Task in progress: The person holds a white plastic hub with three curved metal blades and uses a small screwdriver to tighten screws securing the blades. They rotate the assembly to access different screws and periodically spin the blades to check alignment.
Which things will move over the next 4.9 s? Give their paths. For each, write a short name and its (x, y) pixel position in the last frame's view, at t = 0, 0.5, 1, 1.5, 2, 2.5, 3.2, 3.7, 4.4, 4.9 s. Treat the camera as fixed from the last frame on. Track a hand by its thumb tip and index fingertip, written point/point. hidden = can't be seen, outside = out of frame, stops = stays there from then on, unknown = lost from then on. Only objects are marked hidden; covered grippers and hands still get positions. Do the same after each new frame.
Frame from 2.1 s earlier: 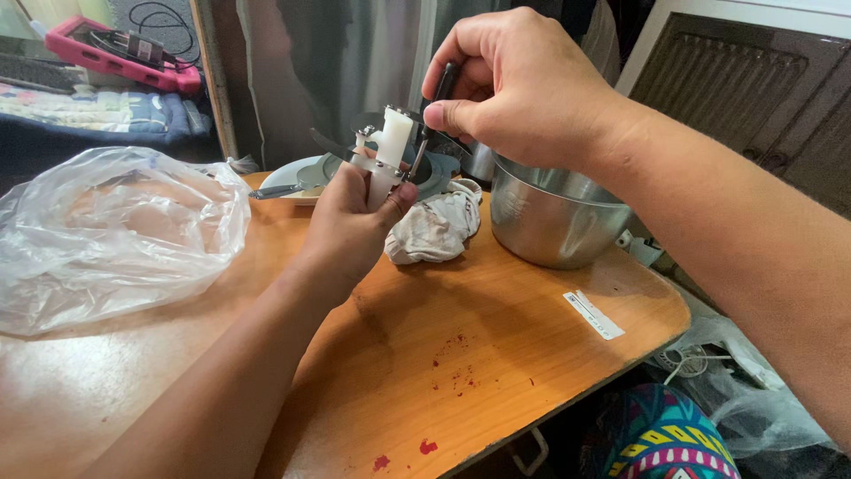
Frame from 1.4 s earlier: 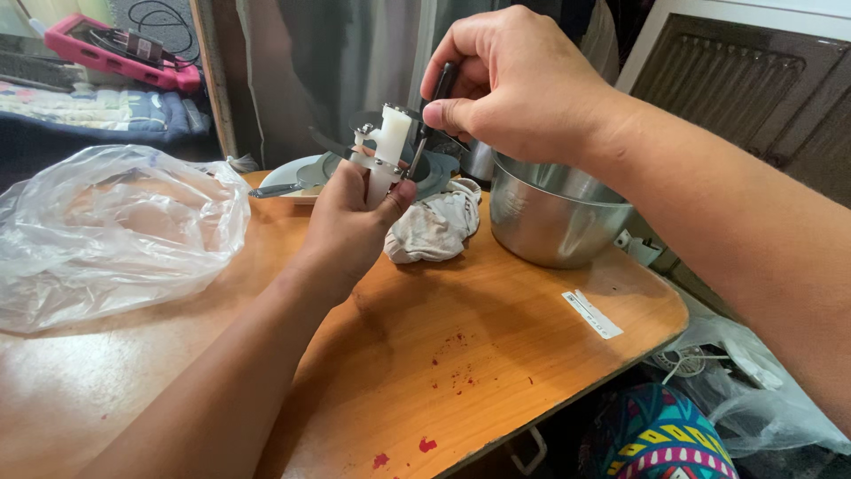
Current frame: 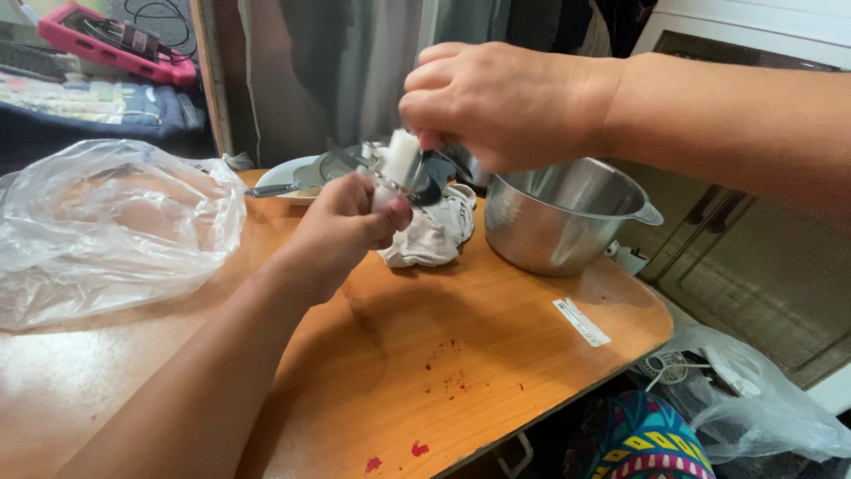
white plastic hub with curved metal blades: (395, 170) (393, 164) (391, 168) (384, 160) (394, 177) (395, 171) (391, 174) (390, 181) (374, 172) (375, 174)
small black-handled screwdriver: (424, 154) (426, 148) (417, 146) (424, 149) (423, 136) (428, 156) (421, 156) (421, 141) (410, 141) (411, 140)
left hand: (416, 200)/(402, 210) (414, 196)/(406, 216) (406, 189)/(398, 203) (401, 187)/(397, 196) (400, 200)/(391, 206) (409, 196)/(409, 200) (397, 195)/(387, 205) (396, 204)/(388, 208) (381, 196)/(394, 187) (383, 198)/(397, 188)
right hand: (461, 137)/(443, 140) (441, 128)/(432, 117) (442, 121)/(412, 129) (424, 132)/(424, 120) (442, 140)/(410, 137) (424, 144)/(433, 134) (410, 148)/(413, 136) (440, 136)/(408, 142) (379, 104)/(401, 43) (402, 106)/(411, 82)

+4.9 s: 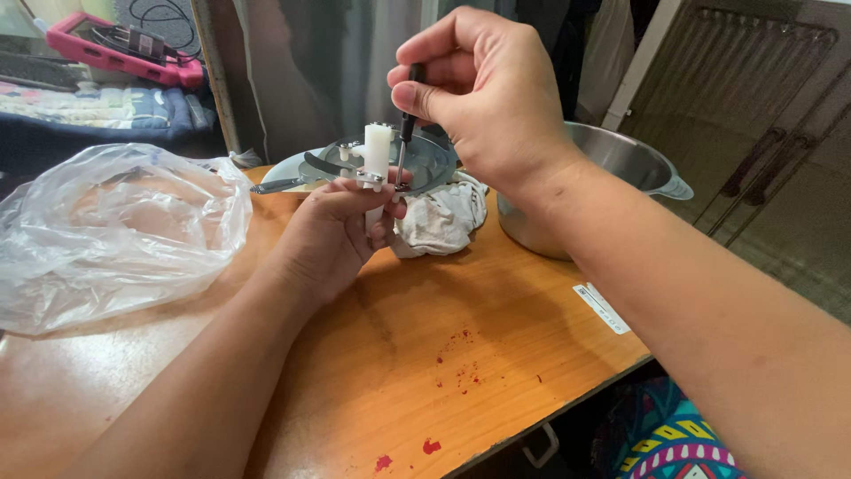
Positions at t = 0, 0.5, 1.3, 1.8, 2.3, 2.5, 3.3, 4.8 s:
white plastic hub with curved metal blades: (376, 162) (381, 164) (376, 160) (370, 156) (379, 158) (381, 160) (376, 158) (346, 155)
small black-handled screwdriver: (408, 124) (412, 122) (405, 124) (510, 77) hidden hidden hidden hidden
left hand: (385, 187)/(401, 176) (394, 191)/(411, 185) (389, 185)/(405, 178) (385, 181)/(401, 171) (393, 185)/(398, 186) (393, 190)/(400, 195) (389, 183)/(402, 185) (365, 170)/(358, 175)
right hand: (396, 87)/(404, 59) (404, 74)/(407, 55) (395, 84)/(398, 67) (529, 31)/(523, 4) (402, 177)/(407, 179) (399, 179)/(412, 184) (402, 179)/(407, 182) (421, 230)/(429, 226)

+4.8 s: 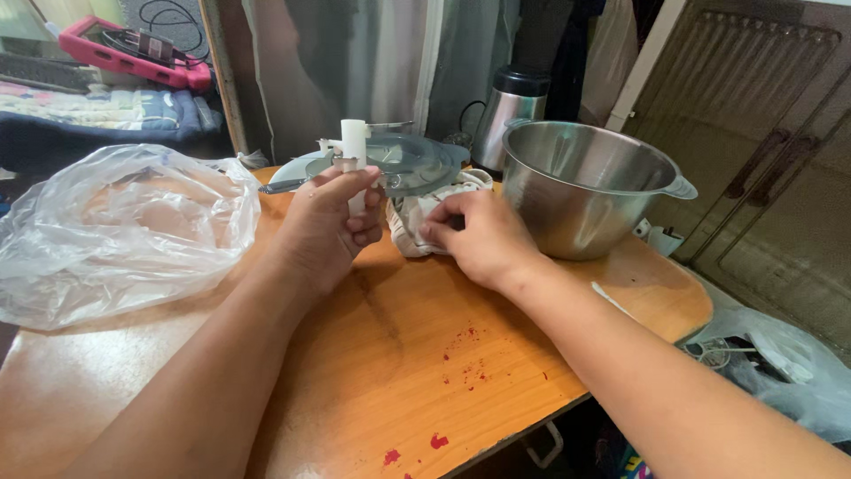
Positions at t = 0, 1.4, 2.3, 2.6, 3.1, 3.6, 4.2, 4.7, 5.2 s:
white plastic hub with curved metal blades: (354, 156) (374, 156) (380, 154) (383, 156) stops
small black-handled screwdriver: hidden (439, 125) (423, 110) (416, 121) (418, 119) (420, 120) (416, 118) stops
left hand: (372, 170)/(365, 175) (374, 178)/(394, 181) (397, 181)/(399, 177) (402, 185)/(400, 182) stops
right hand: (426, 229)/(434, 226) (452, 70)/(455, 80) (418, 54)/(420, 50) (410, 78)/(414, 74) (408, 78)/(412, 70) (407, 81)/(413, 73) (404, 77)/(412, 69) (390, 61)/(407, 62) (399, 67)/(392, 75)

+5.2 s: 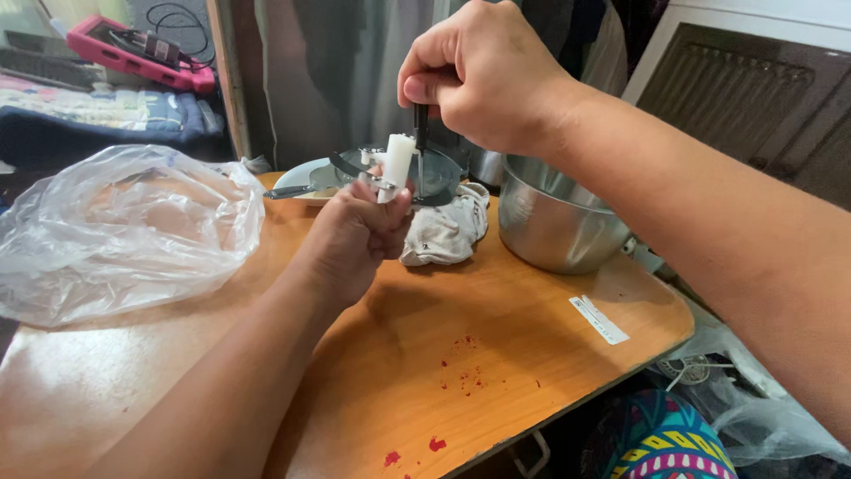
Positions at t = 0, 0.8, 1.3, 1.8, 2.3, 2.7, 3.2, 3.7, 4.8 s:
white plastic hub with curved metal blades: (395, 169) (378, 167) (379, 170) (378, 170) (376, 170) (378, 170) (375, 169) (381, 173) (389, 184)
small black-handled screwdriver: (422, 134) (414, 134) (417, 137) (411, 137) (414, 136) (421, 137) (417, 138) (451, 66) hidden
left hand: (411, 197)/(402, 194) (394, 197)/(396, 183) (396, 196)/(400, 184) (396, 197)/(405, 187) (395, 197)/(400, 186) (396, 195)/(401, 185) (393, 195)/(399, 184) (400, 200)/(406, 194) (401, 201)/(393, 209)
right hand: (413, 88)/(406, 95) (418, 102)/(395, 80) (407, 95)/(406, 51) (412, 90)/(421, 43) (418, 96)/(405, 57) (391, 101)/(403, 71) (423, 100)/(392, 73) (488, 37)/(455, 9) (408, 202)/(410, 202)

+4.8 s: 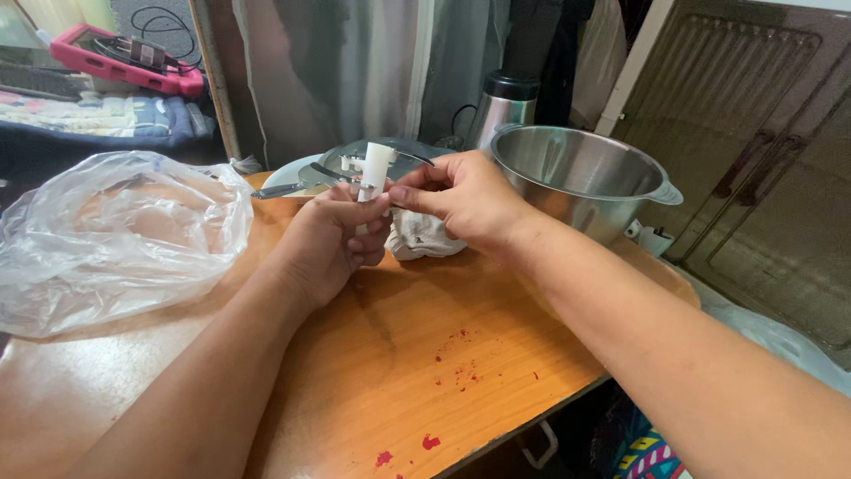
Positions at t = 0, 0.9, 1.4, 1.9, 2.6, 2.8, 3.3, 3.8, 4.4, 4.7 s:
white plastic hub with curved metal blades: (372, 177) (359, 169) (386, 171) (368, 159) (390, 171) (391, 171) (396, 178) (400, 171) (392, 159) (388, 150)
small black-handled screwdriver: hidden hidden hidden hidden (491, 213) (486, 216) (482, 213) (476, 254) (453, 268) (447, 268)
left hand: (386, 194)/(378, 203) (378, 185)/(365, 195) (395, 196)/(401, 194) (382, 182)/(389, 173) (410, 193)/(399, 154) (399, 192)/(394, 161) (402, 202)/(395, 169) (399, 195)/(403, 179) (409, 211)/(410, 162) (400, 203)/(401, 154)
right hand: (394, 194)/(396, 194) (424, 220)/(430, 185) (430, 203)/(430, 186) (448, 184)/(454, 173) (435, 193)/(441, 166) (429, 198)/(433, 171) (426, 201)/(425, 175) (424, 199)/(416, 188) (415, 185)/(408, 190) (414, 180)/(403, 186)

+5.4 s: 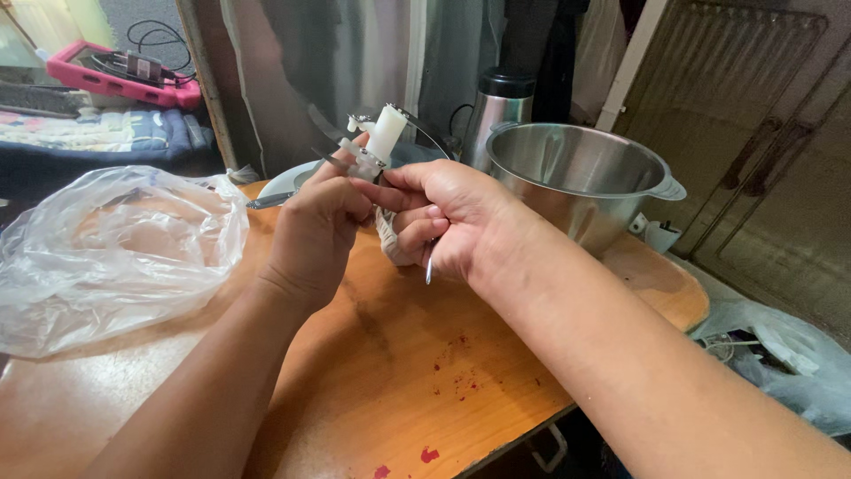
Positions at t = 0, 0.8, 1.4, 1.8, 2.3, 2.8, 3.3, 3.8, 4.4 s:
white plastic hub with curved metal blades: (380, 144) (334, 133) (328, 134) (335, 135) (343, 134) (329, 141) (305, 160) (319, 161) (336, 158)
small black-handled screwdriver: (431, 258) (435, 255) (455, 226) (465, 221) (480, 232) (479, 247) hidden hidden (449, 252)
left hand: (365, 189)/(369, 140) (362, 166)/(343, 133) (364, 168)/(362, 144) (377, 170)/(369, 143) (380, 175)/(379, 153) (363, 190)/(358, 176) (334, 188)/(337, 190) (340, 187)/(338, 167) (357, 187)/(354, 164)
right hand: (394, 171)/(378, 175) (373, 157)/(373, 172) (380, 158)/(372, 158) (382, 161)/(377, 158) (385, 161)/(381, 167) (395, 166)/(387, 171) (427, 241)/(417, 230) (420, 236)/(420, 230) (379, 185)/(373, 186)

